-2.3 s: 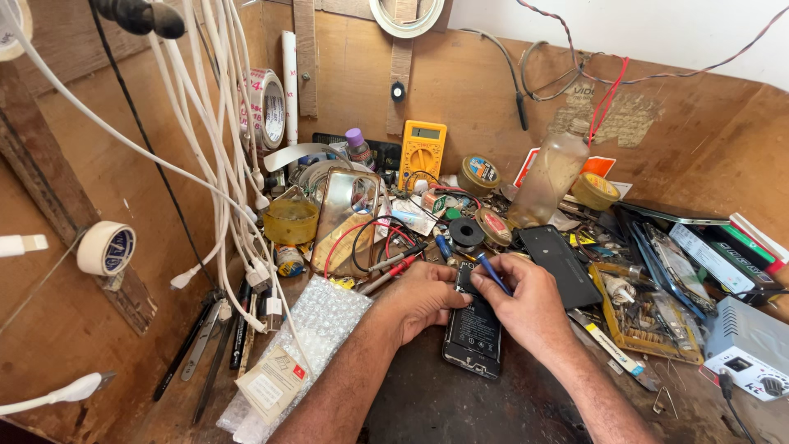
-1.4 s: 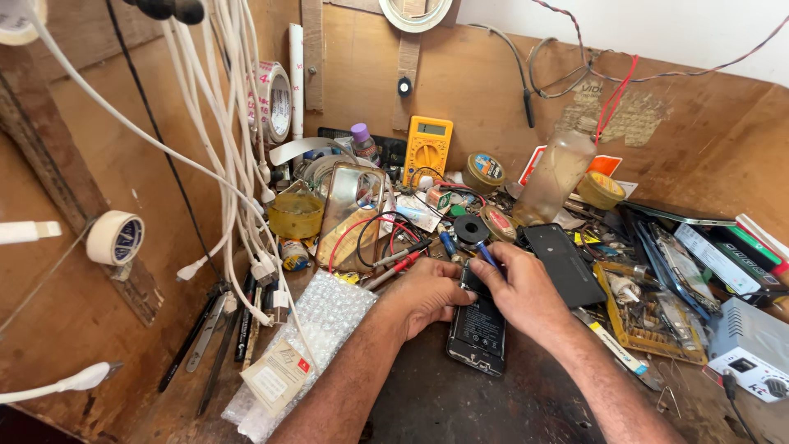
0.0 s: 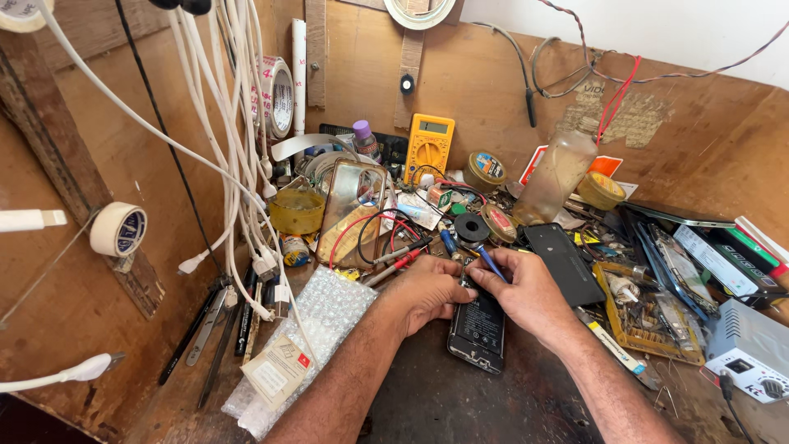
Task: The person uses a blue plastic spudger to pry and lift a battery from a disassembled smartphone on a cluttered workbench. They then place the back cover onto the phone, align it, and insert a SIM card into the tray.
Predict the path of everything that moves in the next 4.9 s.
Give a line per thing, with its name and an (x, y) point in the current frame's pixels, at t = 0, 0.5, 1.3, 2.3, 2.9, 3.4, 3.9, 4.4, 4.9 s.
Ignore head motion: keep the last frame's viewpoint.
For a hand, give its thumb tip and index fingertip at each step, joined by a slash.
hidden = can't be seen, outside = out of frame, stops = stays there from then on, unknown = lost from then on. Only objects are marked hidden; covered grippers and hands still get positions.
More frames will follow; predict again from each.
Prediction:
blue precision screwdriver: (492, 265) (488, 267) (487, 264) (527, 254) (522, 264) (517, 265) (515, 265) (501, 254) (492, 249)
right hand: (474, 273)/(470, 269) (467, 275)/(474, 275) (469, 272)/(475, 273) (531, 246)/(529, 242) (524, 262)/(542, 236) (518, 263)/(536, 239) (518, 263)/(533, 240) (500, 252)/(509, 228) (482, 241)/(503, 233)

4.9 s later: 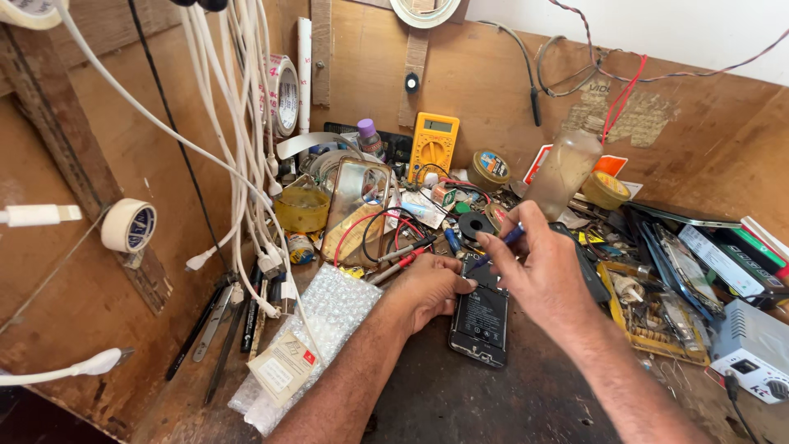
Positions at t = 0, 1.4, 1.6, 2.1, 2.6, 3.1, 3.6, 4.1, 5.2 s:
blue precision screwdriver: (496, 249) (478, 254) (484, 244) (481, 254) (484, 248) (485, 243) hidden hidden hidden
left hand: (475, 283)/(475, 275) (474, 283)/(476, 276) (472, 285)/(477, 277) (474, 283)/(476, 274) (478, 296)/(480, 279) stops
right hand: (485, 241)/(506, 233) (478, 251)/(497, 230) (480, 254)/(494, 231) (476, 247)/(495, 232) (479, 258)/(494, 238) (481, 259)/(488, 239) (476, 252)/(498, 240) (478, 252)/(476, 241) (477, 258)/(485, 247)

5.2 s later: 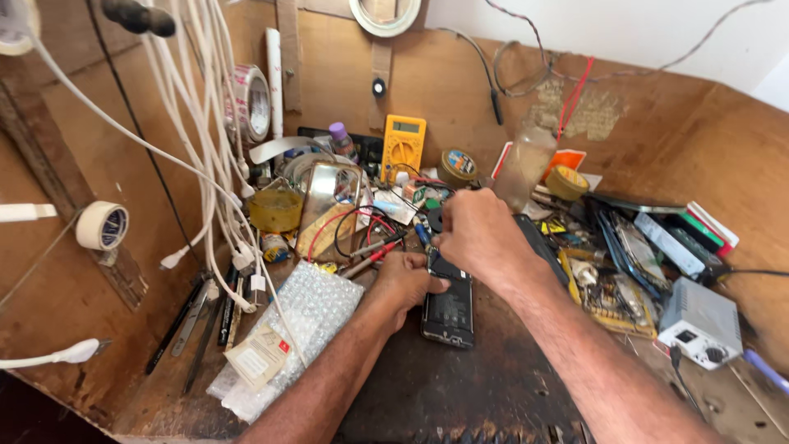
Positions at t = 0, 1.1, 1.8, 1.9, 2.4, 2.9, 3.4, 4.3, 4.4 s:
blue precision screwdriver: hidden (543, 316) (505, 291) (508, 289) (493, 277) (484, 276) (490, 275) (502, 274) (509, 287)
left hand: (447, 286)/(446, 276) (445, 263)/(441, 261) (443, 264)/(446, 248) (443, 264)/(447, 249) (441, 268)/(440, 250) stops
right hand: (441, 245)/(448, 236) (532, 260)/(525, 281) (489, 294)/(498, 289) (491, 288)/(500, 283) (477, 273)/(485, 275) (468, 278)/(475, 270) (471, 278)/(475, 277) (482, 277)/(488, 279) (488, 287)/(497, 287)

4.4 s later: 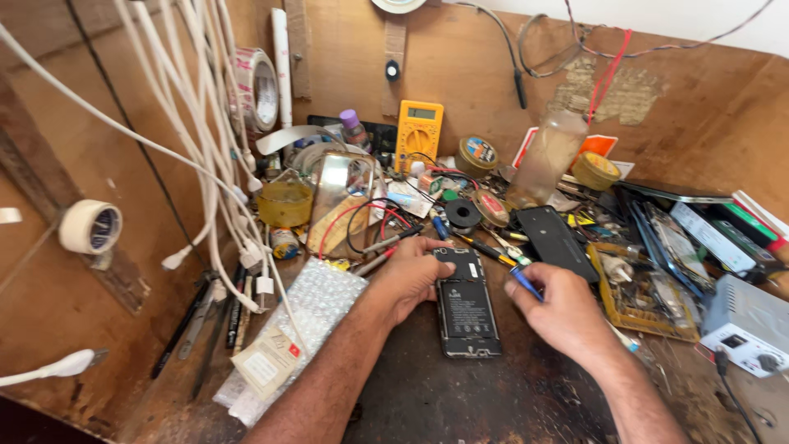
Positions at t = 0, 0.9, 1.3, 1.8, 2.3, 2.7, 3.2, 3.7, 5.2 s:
blue precision screwdriver: (529, 286) (530, 289) (523, 285) (506, 271) (503, 274) (508, 273) (504, 271) (540, 257) (519, 268)
right hand: (505, 287)/(515, 286) (507, 296)/(515, 291) (504, 286)/(514, 282) (484, 273)/(484, 274) (481, 279)/(483, 275) (484, 276)/(482, 273) (481, 276)/(483, 275) (535, 243)/(524, 239) (517, 265)/(540, 239)

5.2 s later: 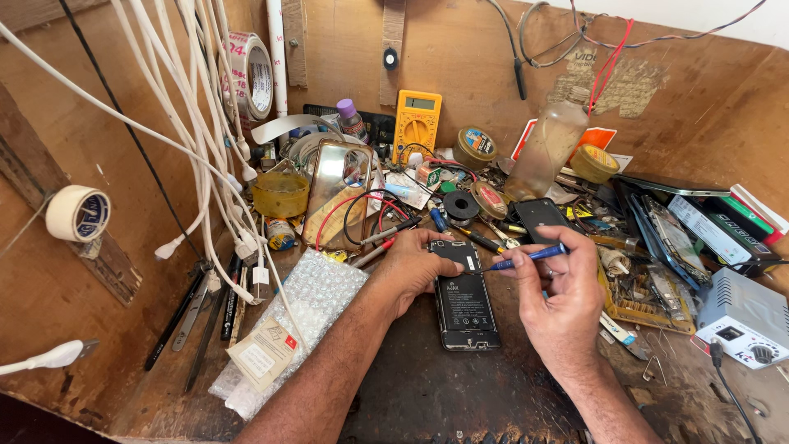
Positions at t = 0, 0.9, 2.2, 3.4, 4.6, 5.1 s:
blue precision screwdriver: (520, 259) (503, 242) (506, 241) (510, 244) (512, 238) (526, 240)
left hand: (459, 270)/(451, 242) (458, 269)/(452, 242) (456, 265)/(455, 239) (446, 249)/(458, 241) (458, 257)/(458, 242) (454, 254)/(453, 235)
right hand: (518, 256)/(542, 230) (494, 246)/(513, 225) (496, 240)/(518, 222) (496, 240)/(523, 232) (502, 239)/(522, 224) (514, 236)/(537, 220)

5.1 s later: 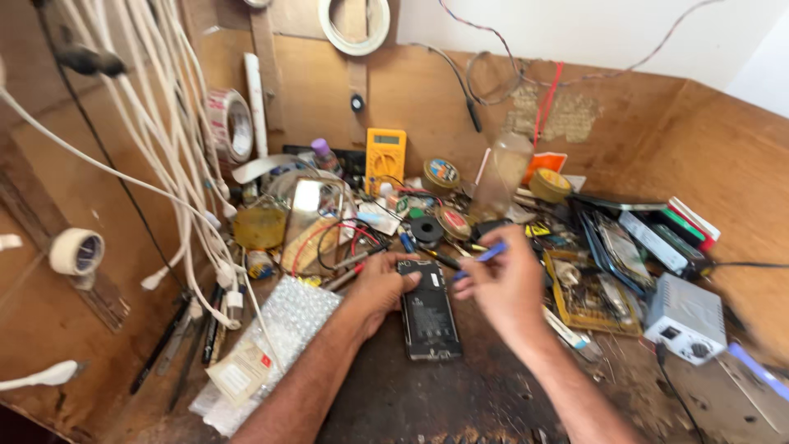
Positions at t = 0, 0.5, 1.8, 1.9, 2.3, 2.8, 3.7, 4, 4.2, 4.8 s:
opened black smartphone with exposed battery: (428, 310) (432, 308) (414, 298) (414, 299) (415, 300) (418, 301) (419, 301) (419, 300) (420, 300) (416, 273)
blue precision screwdriver: (480, 260) (520, 264) (484, 298) (489, 298) (533, 291) (501, 290) (500, 308) stops
black phone back cover: (500, 247) (500, 247) (500, 247) (500, 247) (500, 247) (500, 247) (502, 246) (505, 245) (508, 238) (530, 229)
left hand: (419, 277)/(418, 259) (424, 277)/(431, 254) (396, 263)/(406, 261) (397, 263)/(406, 261) (400, 263)/(409, 260) (412, 267)/(413, 258) (413, 275)/(408, 259) (411, 275)/(407, 257) (410, 274)/(404, 256) (400, 248)/(405, 244)
right hand: (465, 257)/(483, 242) (523, 249)/(539, 234) (460, 299)/(475, 292) (465, 301)/(480, 296) (509, 289)/(521, 286) (484, 295)/(496, 280) (502, 273)/(538, 257) (506, 272)/(541, 245) (517, 249)/(536, 239) (558, 231)/(530, 224)

